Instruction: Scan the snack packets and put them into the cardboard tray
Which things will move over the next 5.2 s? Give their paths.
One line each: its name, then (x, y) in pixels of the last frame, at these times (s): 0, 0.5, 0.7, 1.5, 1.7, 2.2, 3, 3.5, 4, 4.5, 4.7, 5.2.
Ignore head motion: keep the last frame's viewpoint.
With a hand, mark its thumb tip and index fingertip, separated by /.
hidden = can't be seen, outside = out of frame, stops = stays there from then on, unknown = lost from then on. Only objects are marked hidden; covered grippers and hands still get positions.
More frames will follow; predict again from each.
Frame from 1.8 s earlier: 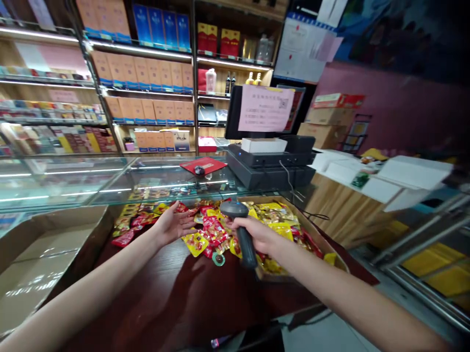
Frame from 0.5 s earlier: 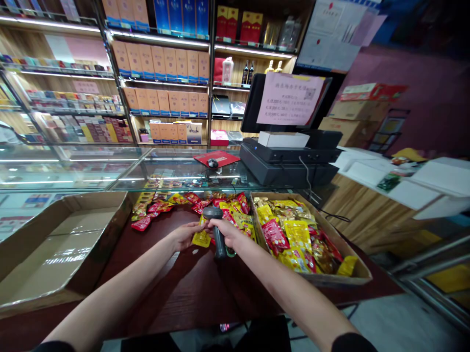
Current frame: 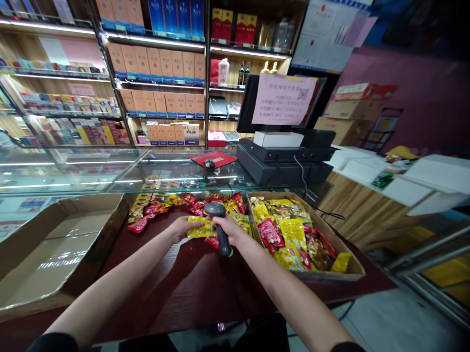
black barcode scanner: (219, 224) (222, 232) (219, 246) (213, 254) (213, 254) (228, 233) (354, 225) (319, 223) (236, 232) (237, 229) (236, 227) (230, 232)
yellow snack packet: (200, 227) (206, 212) (209, 211) (207, 215) (207, 215) (210, 217) (330, 209) hidden hidden hidden hidden hidden
red snack packet: hidden hidden hidden hidden hidden hidden hidden hidden (210, 237) (218, 231) (218, 227) (211, 241)
left hand: (204, 224)/(204, 219) (206, 211)/(205, 207) (210, 208)/(209, 206) (208, 209)/(206, 208) (208, 210)/(206, 208) (209, 214)/(207, 211) (303, 194)/(307, 203) (262, 196)/(264, 203) (191, 216)/(195, 220) (208, 218)/(212, 219) (212, 214)/(217, 220) (213, 233)/(214, 228)
right hand: (213, 223)/(209, 218) (214, 230)/(213, 228) (208, 241)/(209, 239) (204, 251)/(205, 255) (204, 251)/(206, 254) (219, 231)/(218, 226) (336, 217)/(336, 214) (308, 217)/(304, 211) (227, 231)/(228, 228) (229, 228)/(231, 225) (227, 226)/(229, 225) (223, 232)/(220, 229)

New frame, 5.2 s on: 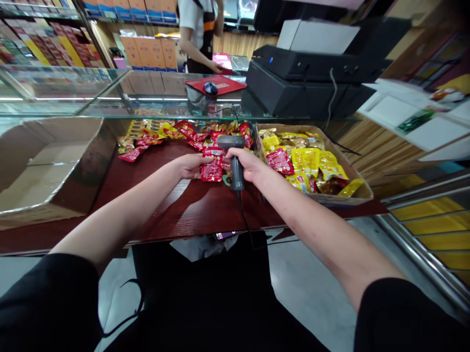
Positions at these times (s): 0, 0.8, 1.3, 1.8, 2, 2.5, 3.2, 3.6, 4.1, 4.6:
black barcode scanner: (234, 157) (234, 176) (234, 160) (220, 141) (217, 135) (217, 132) (260, 129) (380, 137) (279, 140) (229, 153)
red snack packet: (212, 164) (209, 160) (209, 120) (208, 90) (208, 92) (210, 98) (223, 120) (310, 134) (328, 148) (328, 148)
left hand: (214, 161)/(216, 157) (209, 158)/(208, 157) (213, 118)/(209, 116) (212, 79)/(206, 83) (210, 76)/(205, 82) (213, 84)/(208, 89) (227, 102)/(225, 104) (325, 115)/(324, 113) (209, 131)/(212, 129) (187, 156)/(193, 158)
right hand: (226, 157)/(223, 154) (225, 176)/(226, 171) (216, 159)/(217, 158) (203, 137)/(206, 140) (200, 134)/(201, 138) (199, 127)/(202, 130) (246, 124)/(244, 125) (370, 124)/(360, 123) (268, 137)/(265, 130) (222, 152)/(220, 151)

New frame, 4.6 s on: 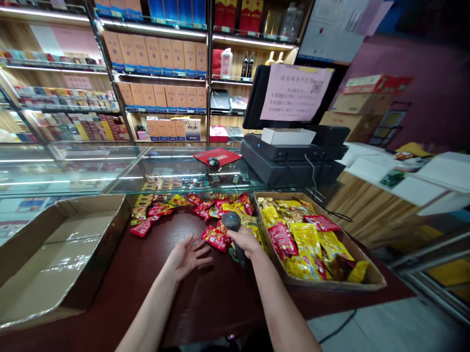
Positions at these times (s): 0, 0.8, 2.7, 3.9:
black barcode scanner: (234, 234) (226, 237) (216, 241) (332, 210)
red snack packet: (215, 238) (206, 237) hidden (281, 206)
left hand: (195, 236)/(201, 237) (206, 233)/(207, 229) unknown
right hand: (227, 233)/(225, 231) (218, 239)/(215, 236) (205, 239)/(207, 247) (323, 202)/(318, 197)

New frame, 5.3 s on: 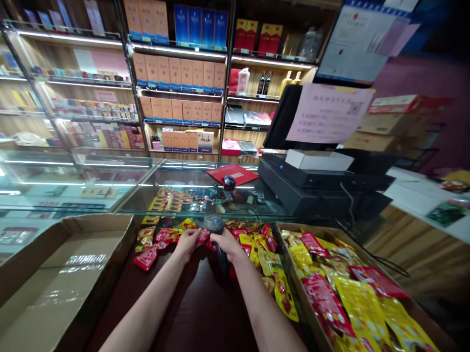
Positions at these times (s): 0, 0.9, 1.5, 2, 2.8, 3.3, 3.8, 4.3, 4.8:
black barcode scanner: (217, 238) (256, 322) outside outside outside (382, 303) (306, 299) (249, 297) (238, 306)
red snack packet: (203, 236) (225, 278) (221, 263) (224, 268) (225, 281) (321, 258) (325, 264) (330, 271) (330, 271)
red snack packet: hidden hidden hidden hidden hidden hidden (219, 270) (219, 270) (220, 283)
left hand: (201, 229)/(199, 231) (221, 288)/(219, 282) (226, 266)/(224, 260) (229, 272)/(225, 265) (234, 285)/(231, 276) (303, 234)/(304, 241) (269, 230)/(271, 239) (199, 255)/(205, 261) (221, 282)/(216, 270)
right hand: (211, 238)/(208, 235) (249, 316)/(242, 297) outside outside outside (363, 279)/(362, 270) unknown

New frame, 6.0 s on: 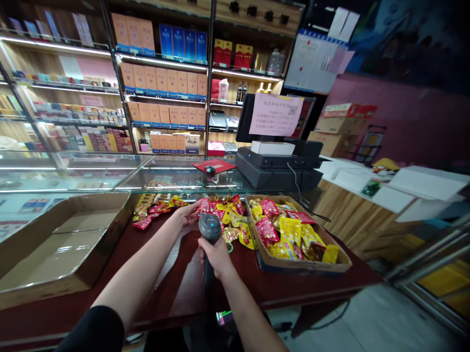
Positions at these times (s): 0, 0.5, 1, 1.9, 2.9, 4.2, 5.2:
black barcode scanner: (209, 242) (207, 243) (228, 223) (314, 208) (203, 220) (198, 248) (218, 228)
red snack packet: (203, 207) (201, 205) (209, 210) (268, 208) stops
red snack packet: (196, 214) (196, 214) (196, 214) (196, 214) (192, 209) (190, 214) (203, 221)
left hand: (201, 202)/(199, 206) (198, 199)/(199, 201) (206, 204)/(204, 205) (247, 179)/(255, 192) (190, 215)/(190, 212) (190, 211)/(189, 214) (202, 217)/(202, 218)
right hand: (199, 241)/(200, 246) (197, 243)/(199, 248) (219, 222)/(217, 216) (306, 204)/(301, 198) (196, 222)/(195, 220) (188, 249)/(189, 251) (211, 227)/(211, 222)

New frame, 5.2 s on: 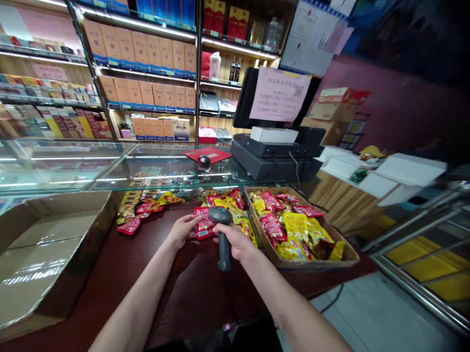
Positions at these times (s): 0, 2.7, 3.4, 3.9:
black barcode scanner: (222, 232) hidden (231, 219) (250, 240)
red snack packet: (203, 222) (309, 223) stops
bunch of red and gold snack packets: (141, 209) (139, 211) (147, 213) (183, 215)
bunch of yellow and red snack packets: (235, 212) hidden (215, 239) (221, 238)
left hand: (201, 218)/(201, 218) (180, 202)/(176, 205) (160, 212)/(158, 210) (190, 213)/(189, 207)

